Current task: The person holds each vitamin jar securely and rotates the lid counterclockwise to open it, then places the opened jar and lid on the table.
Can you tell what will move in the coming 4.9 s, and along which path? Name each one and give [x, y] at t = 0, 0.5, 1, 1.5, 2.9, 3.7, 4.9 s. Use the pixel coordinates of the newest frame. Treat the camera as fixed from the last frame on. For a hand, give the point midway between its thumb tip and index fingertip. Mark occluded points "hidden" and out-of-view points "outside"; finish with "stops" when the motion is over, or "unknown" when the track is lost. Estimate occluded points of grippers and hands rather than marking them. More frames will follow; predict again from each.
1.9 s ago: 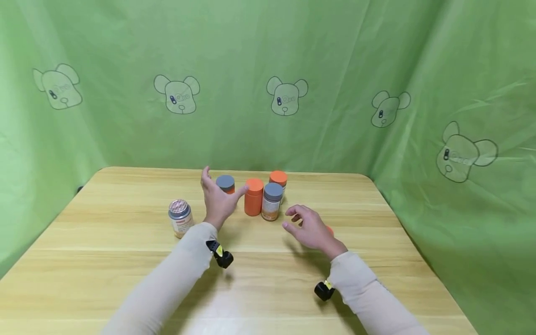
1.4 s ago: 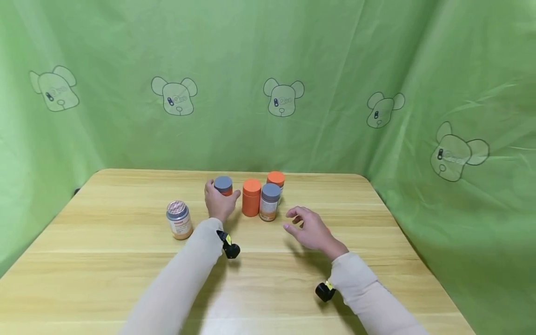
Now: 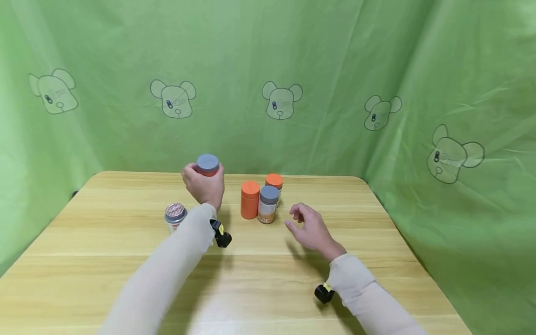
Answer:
orange vitamin bottle with foil seal: [208, 173] [237, 200] [248, 216] [251, 233] [256, 236] stops
gray lid with orange and white inside: [208, 163] [242, 191] [257, 212] [262, 232] [268, 235] [269, 227] [271, 226]
left hand: [223, 165] [257, 194] [271, 214] [275, 236] [277, 239] [284, 236] [283, 234]
right hand: [301, 219] [310, 227] [301, 232] [293, 240] [278, 230] [279, 227] [279, 225]

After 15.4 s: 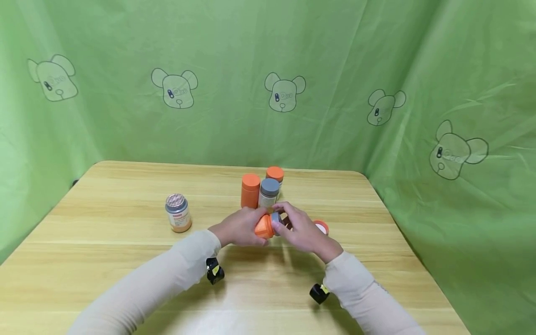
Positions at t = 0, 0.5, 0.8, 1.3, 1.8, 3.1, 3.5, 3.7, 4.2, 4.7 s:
orange vitamin bottle with foil seal: [261, 226] [262, 226] [263, 226] [263, 226] [263, 226] [230, 213] [224, 208] [223, 207] [220, 204] [219, 201]
gray lid with orange and white inside: [276, 221] [277, 221] [278, 222] [278, 221] [282, 221] [319, 222] [326, 224] [329, 223] [336, 224] [338, 228]
left hand: [282, 230] [283, 229] [283, 229] [283, 229] [281, 229] [251, 211] [243, 204] [242, 202] [237, 198] [233, 195]
right hand: [284, 214] [285, 215] [286, 213] [286, 214] [290, 213] [325, 219] [338, 226] [342, 227] [349, 230] [351, 234]

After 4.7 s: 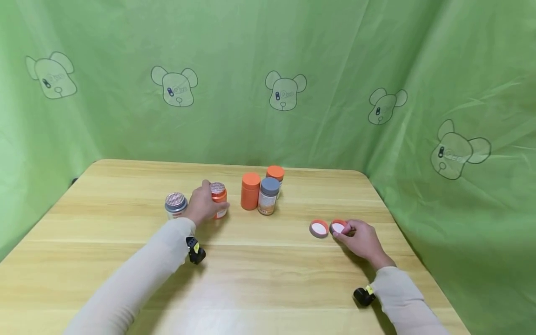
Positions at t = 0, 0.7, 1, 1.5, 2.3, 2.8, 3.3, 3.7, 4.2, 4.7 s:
all-orange jar with orange lid: [250, 191] [250, 191] [250, 191] [250, 191] [250, 191] [250, 191] [251, 190] [249, 191] [245, 195] [247, 205]
left hand: [233, 194] [232, 193] [232, 194] [234, 188] [259, 180] [260, 183] [258, 188] [264, 190] [260, 195] [261, 207]
right hand: [351, 234] [345, 235] [344, 235] [346, 223] [333, 213] [314, 210] [299, 212] [295, 215] stops

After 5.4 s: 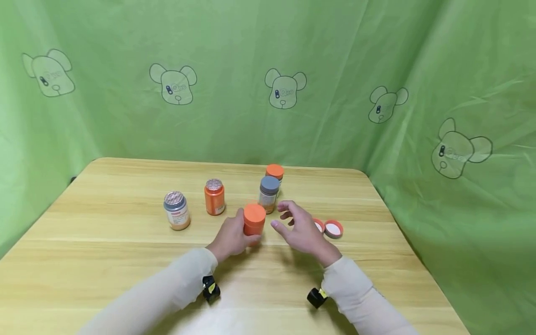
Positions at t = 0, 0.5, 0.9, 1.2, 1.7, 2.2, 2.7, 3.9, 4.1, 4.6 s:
all-orange jar with orange lid: [254, 222] [261, 231] [259, 231] [260, 231] [262, 231] [263, 233] [268, 237] [264, 237] stops
left hand: [269, 226] [277, 239] [277, 237] [279, 239] [282, 239] [280, 241] [283, 243] [275, 242] stops
right hand: [287, 213] [269, 222] [265, 222] [267, 224] [266, 226] [267, 224] [283, 217] stops

